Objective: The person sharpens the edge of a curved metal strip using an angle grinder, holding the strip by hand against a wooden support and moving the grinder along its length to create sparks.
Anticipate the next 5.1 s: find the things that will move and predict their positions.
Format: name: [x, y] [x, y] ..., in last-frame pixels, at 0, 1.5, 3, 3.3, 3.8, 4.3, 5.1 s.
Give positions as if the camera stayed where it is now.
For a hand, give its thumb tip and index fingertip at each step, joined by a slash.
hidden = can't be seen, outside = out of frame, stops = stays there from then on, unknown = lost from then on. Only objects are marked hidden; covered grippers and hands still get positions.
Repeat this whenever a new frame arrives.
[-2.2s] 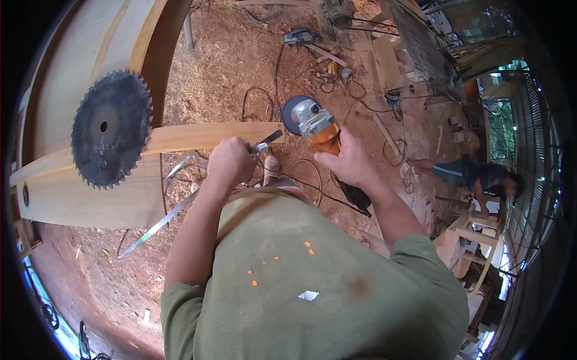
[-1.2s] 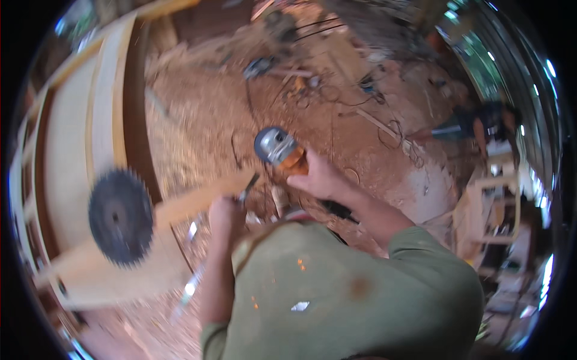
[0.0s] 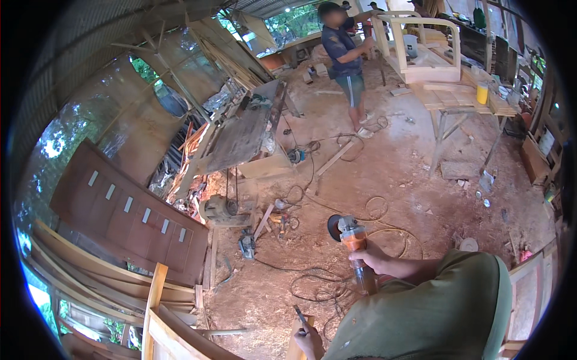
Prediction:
orange and black angle grinder: [354, 241] [328, 253] [358, 204] [350, 203] [369, 193] [390, 193] [397, 205]
long curved toothed metal strip: [302, 319] [292, 322] outside outside [238, 343] [252, 268] [288, 295]
left hand: [303, 321]/[312, 334] [293, 327]/[307, 337] outside outside outside [305, 295]/[239, 309] outside
right hand: [349, 256]/[350, 248] [325, 267]/[324, 260] [349, 189]/[349, 188] [343, 191]/[344, 191] [362, 186]/[362, 186] [384, 182]/[385, 182] [392, 196]/[394, 197]

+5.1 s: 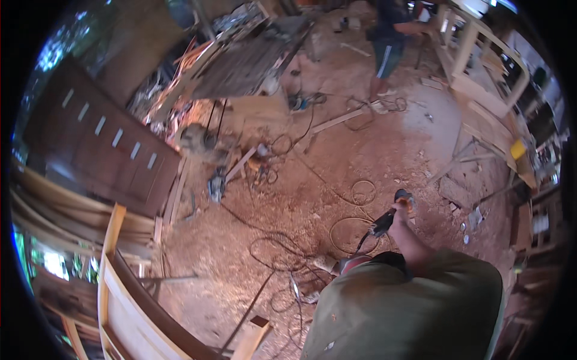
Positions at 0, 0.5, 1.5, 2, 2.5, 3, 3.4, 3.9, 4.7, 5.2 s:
orange and black angle grinder: [391, 214] [370, 220] [422, 256] [443, 270] [425, 271] [414, 269] [388, 263] [378, 226] [333, 221] [315, 217]
long curved toothed metal strip: [248, 310] [245, 336] hidden hidden outside outside outside outside hidden outside
right hand: [391, 203]/[392, 204] [369, 214]/[371, 215] [430, 259]/[429, 261] [437, 266]/[435, 265] [430, 263]/[430, 265] [414, 263]/[414, 264] [384, 259]/[385, 257] [372, 225]/[373, 225] [324, 209]/[325, 207] [307, 213]/[308, 218]

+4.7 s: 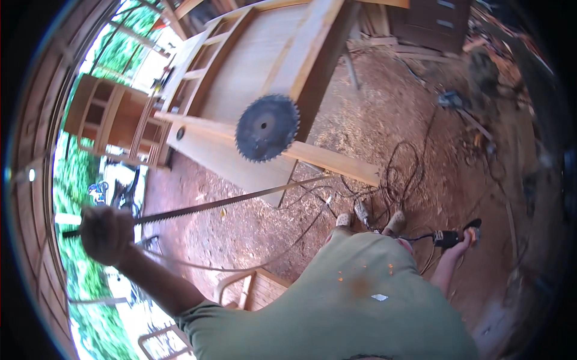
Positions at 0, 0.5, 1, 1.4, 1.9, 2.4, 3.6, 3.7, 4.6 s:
orange and black angle grinder: [455, 238] [467, 224] [462, 219] [457, 263] [438, 271] [399, 298] [392, 336] [392, 339] [396, 333]
long curved toothed metal strip: [171, 214] [283, 170] [331, 138] [339, 135] [348, 132] [366, 139] [360, 151] [359, 153] [357, 156]
left hand: [86, 214]/[96, 232] [274, 179]/[267, 198] [320, 153]/[328, 151] [299, 146]/[297, 152] [340, 137]/[326, 146] [370, 137]/[355, 143] [352, 153]/[340, 159] [352, 154]/[342, 162] [351, 157]/[340, 167]
right hand: [467, 230]/[467, 230] [472, 217]/[466, 216] [454, 212]/[458, 211] [450, 256]/[451, 254] [432, 261]/[435, 262] [395, 288]/[402, 289] [391, 325]/[393, 323] [391, 327]/[393, 325] [394, 323]/[396, 322]

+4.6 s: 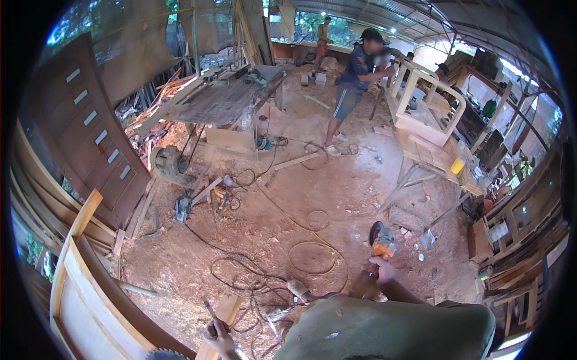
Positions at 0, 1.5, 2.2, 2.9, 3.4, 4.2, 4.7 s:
orange and black angle grinder: [381, 252] [383, 257] [384, 257] [384, 256] [380, 257] [357, 257] [322, 230]
long curved toothed metal strip: [213, 313] [207, 311] [208, 311] [208, 310] [212, 332] outside outside
left hand: [214, 319]/[224, 330] [209, 317]/[217, 330] [209, 317]/[215, 330] [210, 316]/[216, 330] [208, 317]/[215, 329] outside outside
right hand: [372, 258]/[371, 257] [371, 265]/[374, 261] [373, 265]/[376, 260] [373, 265]/[375, 259] [368, 265]/[371, 261] [353, 260]/[351, 261] [319, 233]/[317, 235]

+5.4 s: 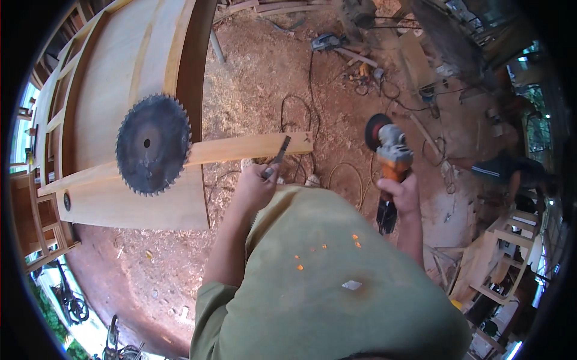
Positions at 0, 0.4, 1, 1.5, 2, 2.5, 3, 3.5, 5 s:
orange and black angle grinder: [395, 165] [358, 167] [350, 173] [349, 171] [346, 169] [348, 171] [358, 159] [347, 142] [346, 137]
long curved toothed metal strip: [279, 157] [293, 156] [293, 160] [294, 160] [295, 161] [297, 159] [295, 155] [292, 153] [293, 149]
left hand: [278, 166]/[267, 186] [288, 164]/[278, 171] [288, 163]/[276, 175] [286, 172]/[280, 177] [291, 168]/[280, 177] [290, 167]/[279, 176] [288, 163]/[276, 172] [284, 158]/[271, 165] [285, 156]/[271, 160]
right hand: [383, 181]/[387, 165] [351, 189]/[358, 166] [343, 191]/[353, 171] [345, 190]/[353, 168] [342, 188]/[351, 166] [342, 189]/[353, 166] [348, 174]/[358, 148] [344, 157]/[350, 135] [352, 150]/[348, 125]

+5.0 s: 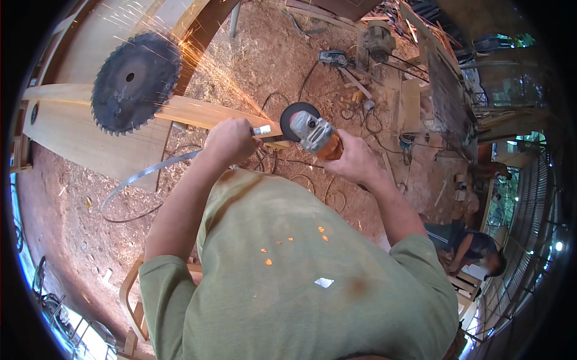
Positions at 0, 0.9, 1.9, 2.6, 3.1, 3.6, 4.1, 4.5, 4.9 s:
orange and black angle grinder: [325, 145] [325, 146] [328, 168] [322, 178] [323, 177] [318, 175] stops
long curved toothed metal strip: [269, 139] [268, 138] [265, 145] [268, 152] stops
left hand: [258, 143]/[243, 142] [257, 142]/[242, 143] [258, 152]/[247, 159] [260, 160]/[246, 167] [263, 158]/[245, 167] [259, 161]/[245, 166] [262, 157]/[245, 165] stops
right hand: [327, 160]/[331, 136] [326, 162]/[330, 138] [320, 183]/[326, 164] [313, 193]/[324, 174] [312, 189]/[322, 170] [309, 188]/[322, 171] [311, 187]/[321, 170] [311, 186]/[322, 167] [312, 185]/[324, 166]

